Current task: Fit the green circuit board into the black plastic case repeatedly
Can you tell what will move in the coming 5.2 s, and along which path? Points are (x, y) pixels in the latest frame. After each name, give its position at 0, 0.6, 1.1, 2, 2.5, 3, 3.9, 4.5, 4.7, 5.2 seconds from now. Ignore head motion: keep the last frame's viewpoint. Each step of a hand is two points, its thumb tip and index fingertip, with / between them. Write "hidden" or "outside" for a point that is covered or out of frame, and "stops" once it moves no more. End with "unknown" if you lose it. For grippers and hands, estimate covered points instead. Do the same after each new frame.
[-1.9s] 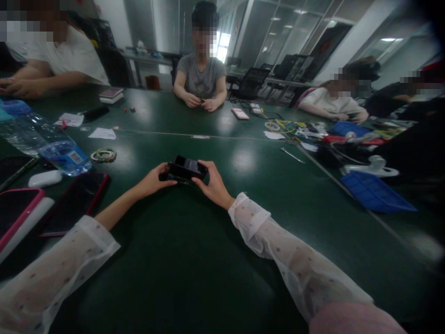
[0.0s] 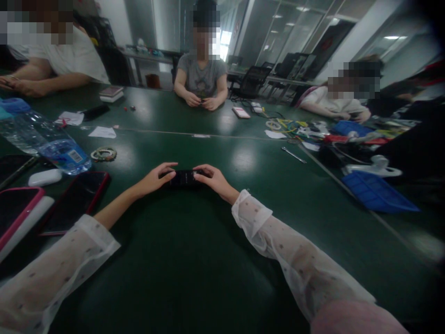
black plastic case: (184, 177) (185, 173) (184, 173) (189, 173) (189, 173) (193, 168) (207, 165) stops
left hand: (175, 173)/(177, 164) (173, 169)/(178, 167) (172, 168)/(179, 170) (173, 167)/(179, 170) (177, 183)/(178, 166) stops
right hand: (196, 176)/(194, 170) (199, 173)/(197, 167) (197, 174)/(195, 170) (192, 183)/(193, 168) (192, 184)/(194, 168) (195, 178)/(198, 164) (206, 170)/(216, 158) stops

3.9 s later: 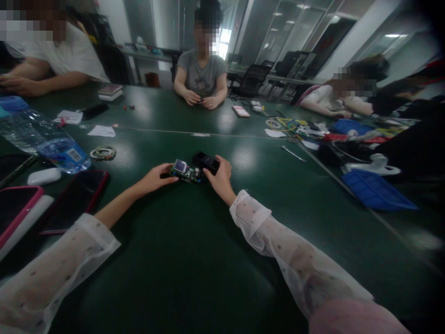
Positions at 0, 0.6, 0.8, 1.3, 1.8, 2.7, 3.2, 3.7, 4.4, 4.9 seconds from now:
black plastic case: (207, 163) (206, 163) (206, 163) (206, 163) (205, 163) (203, 193) (187, 213) (180, 219) (173, 210) (173, 212)
green circuit board with small screen: (186, 172) (186, 171) (186, 171) (186, 171) (186, 171) (176, 202) (175, 217) hidden hidden hidden
left hand: (176, 179)/(179, 166) (177, 179)/(180, 166) (176, 179)/(179, 166) (176, 179)/(179, 166) (177, 178)/(179, 167) (164, 217)/(168, 197) (161, 231)/(169, 206) (163, 230)/(167, 203) (164, 224)/(164, 193) (162, 221)/(166, 196)
right hand: (206, 169)/(216, 156) (206, 170)/(215, 157) (206, 170)/(214, 157) (207, 171)/(214, 158) (206, 171)/(213, 159) (205, 206)/(215, 187) (195, 227)/(201, 202) (189, 229)/(191, 205) (186, 227)/(186, 204) (190, 223)/(187, 205)

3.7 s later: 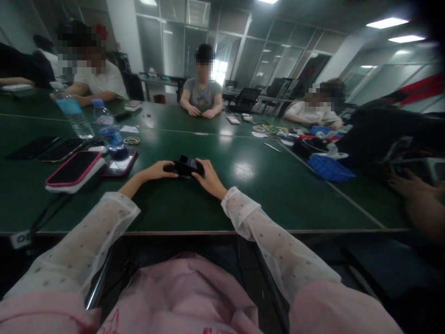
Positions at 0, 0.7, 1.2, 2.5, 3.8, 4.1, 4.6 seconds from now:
black plastic case: (189, 166) (184, 167) (184, 167) (191, 166) (211, 159) stops
right hand: (194, 172)/(195, 158) (192, 176)/(192, 161) (195, 171)/(193, 162) (196, 173)/(198, 161) (213, 167)/(219, 154) (214, 163)/(220, 154) (217, 158)/(221, 153)

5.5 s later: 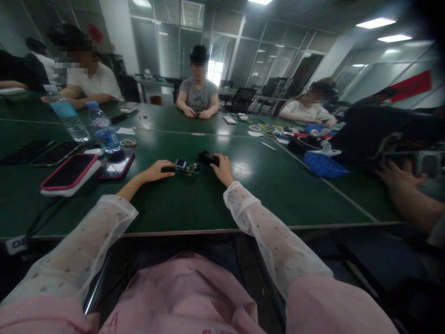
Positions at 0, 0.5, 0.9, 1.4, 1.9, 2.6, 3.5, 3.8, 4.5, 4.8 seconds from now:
black plastic case: (209, 159) (192, 158) (186, 166) (185, 166) (187, 166) (188, 167) (188, 167) (190, 165) (213, 153) (210, 158)
right hand: (213, 164)/(214, 155) (199, 165)/(199, 153) (195, 170)/(195, 158) (197, 168)/(197, 158) (194, 174)/(195, 160) (194, 176)/(195, 162) (195, 175)/(196, 162) (195, 173)/(197, 161) (213, 158)/(220, 150) (212, 164)/(217, 155)

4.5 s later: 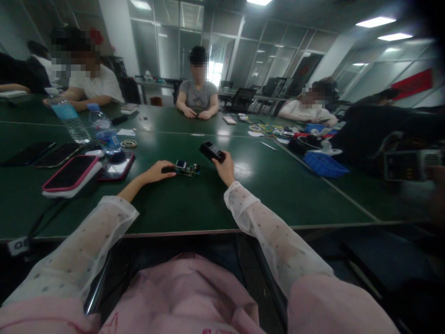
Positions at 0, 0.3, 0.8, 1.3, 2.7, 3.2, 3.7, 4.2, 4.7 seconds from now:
black plastic case: (213, 153) (210, 158) (210, 157) (209, 158) (205, 150) (190, 162) (186, 167) stops
right hand: (213, 159)/(220, 151) (213, 164)/(218, 155) (212, 164)/(217, 155) (213, 164)/(217, 155) (207, 158)/(213, 148) (196, 170)/(198, 156) (199, 166)/(201, 155) (200, 165)/(196, 159) (194, 175)/(195, 162)

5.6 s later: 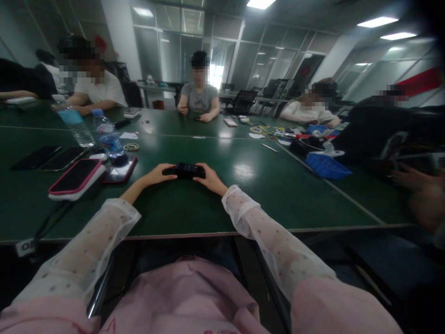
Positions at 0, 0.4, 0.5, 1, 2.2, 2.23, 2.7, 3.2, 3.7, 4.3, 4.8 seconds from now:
black plastic case: (188, 171) (188, 172) (188, 171) (189, 172) (192, 165) (193, 164) (207, 158) (208, 162) stops
right hand: (194, 179)/(195, 166) (194, 179)/(195, 166) (194, 179)/(195, 166) (194, 179)/(195, 167) (196, 173)/(199, 161) (196, 172)/(199, 160) (209, 165)/(215, 156) stops

